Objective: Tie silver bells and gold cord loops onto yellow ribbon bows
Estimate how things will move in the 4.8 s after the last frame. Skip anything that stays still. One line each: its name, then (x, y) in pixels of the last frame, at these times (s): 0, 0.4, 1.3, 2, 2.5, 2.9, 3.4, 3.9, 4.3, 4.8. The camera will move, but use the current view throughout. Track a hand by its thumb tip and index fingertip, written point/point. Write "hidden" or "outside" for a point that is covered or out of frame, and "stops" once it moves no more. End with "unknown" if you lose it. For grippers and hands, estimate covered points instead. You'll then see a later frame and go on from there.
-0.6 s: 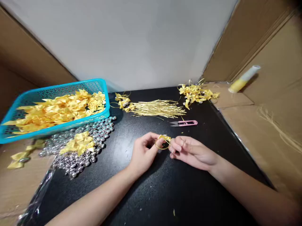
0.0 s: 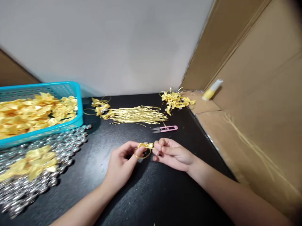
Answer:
yellow ribbon bow with silver bell and gold loop: (146, 146) (145, 146) hidden hidden hidden (146, 145) hidden hidden hidden outside
right hand: (163, 149)/(163, 147) (163, 141)/(162, 133) (163, 145)/(155, 134) (164, 140)/(159, 131) (157, 143)/(156, 133) (155, 126)/(150, 125) unknown

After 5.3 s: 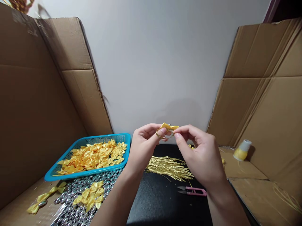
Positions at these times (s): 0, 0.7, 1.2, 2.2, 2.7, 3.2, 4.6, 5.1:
yellow ribbon bow with silver bell and gold loop: (169, 127) (168, 126) (167, 126) (172, 130) stops
left hand: (168, 128)/(170, 130) (167, 127)/(163, 129) (166, 126)/(161, 130) (173, 133)/(174, 132) (177, 134)/(176, 135) (172, 131)/(171, 133) (172, 132)/(171, 133) (174, 134)/(175, 135)
right hand: (176, 134)/(172, 136) (177, 132)/(174, 136) (182, 130)/(179, 135) (179, 128)/(178, 131) (177, 129)/(175, 130) (181, 130)/(180, 129) (175, 129)/(180, 135) (177, 128)/(178, 132)

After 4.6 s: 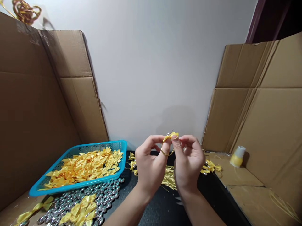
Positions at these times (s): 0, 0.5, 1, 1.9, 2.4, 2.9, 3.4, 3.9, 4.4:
yellow ribbon bow with silver bell and gold loop: (171, 137) (171, 138) (164, 133) outside (158, 225) (156, 220) (153, 220) stops
pink thread snips: (180, 201) (180, 201) (180, 201) (180, 201) (183, 197) (185, 199) (164, 203) stops
left hand: (170, 140)/(169, 141) (172, 142)/(172, 143) (163, 133)/(163, 135) outside/(157, 222) (171, 217)/(170, 221) (163, 203)/(165, 208) (162, 199)/(165, 203) stops
right hand: (173, 137)/(178, 143) (175, 136)/(176, 140) (175, 138)/(175, 143) (179, 220)/outside (187, 209)/(183, 199) (193, 205)/(194, 201) (173, 209)/(174, 216) (170, 204)/(174, 217) (169, 204)/(175, 219)

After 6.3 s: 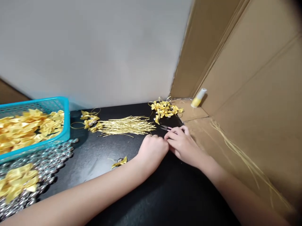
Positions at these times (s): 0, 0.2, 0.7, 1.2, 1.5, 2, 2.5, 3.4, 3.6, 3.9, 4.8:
yellow ribbon bow with silver bell and gold loop: (120, 163) (120, 163) (120, 163) (120, 163) (120, 163) (120, 163) (120, 163) (120, 163) (120, 163) (120, 163) (113, 169)
right hand: (168, 143)/(167, 146) (168, 144)/(169, 148) (169, 140)/(168, 145) (203, 123)/(206, 125) (202, 126)/(205, 127) (202, 127)/(204, 128) (202, 127)/(204, 129) (201, 125)/(202, 126) (200, 125)/(200, 123) (203, 123)/(204, 125) (113, 165)/(115, 167)

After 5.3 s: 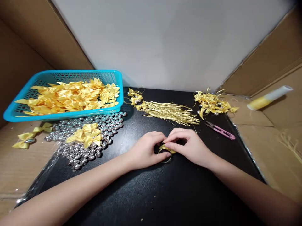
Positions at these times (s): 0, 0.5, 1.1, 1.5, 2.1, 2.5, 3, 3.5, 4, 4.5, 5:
yellow ribbon bow with silver bell and gold loop: (168, 149) (172, 146) (171, 144) (173, 144) (173, 148) (171, 145) (169, 142) stops
left hand: (171, 154)/(168, 150) (179, 150)/(178, 150) (176, 143)/(178, 144) (176, 146)/(180, 143) (176, 148)/(176, 149) (176, 146)/(177, 148) (174, 143)/(174, 145) stops
right hand: (165, 145)/(164, 145) (175, 148)/(173, 148) (181, 141)/(178, 144) (182, 141)/(180, 144) (180, 145)/(178, 148) (175, 145)/(179, 146) (176, 141)/(180, 144) (176, 141)/(178, 139) (177, 142)/(177, 146) (176, 143)/(170, 142) (173, 141)/(174, 144)

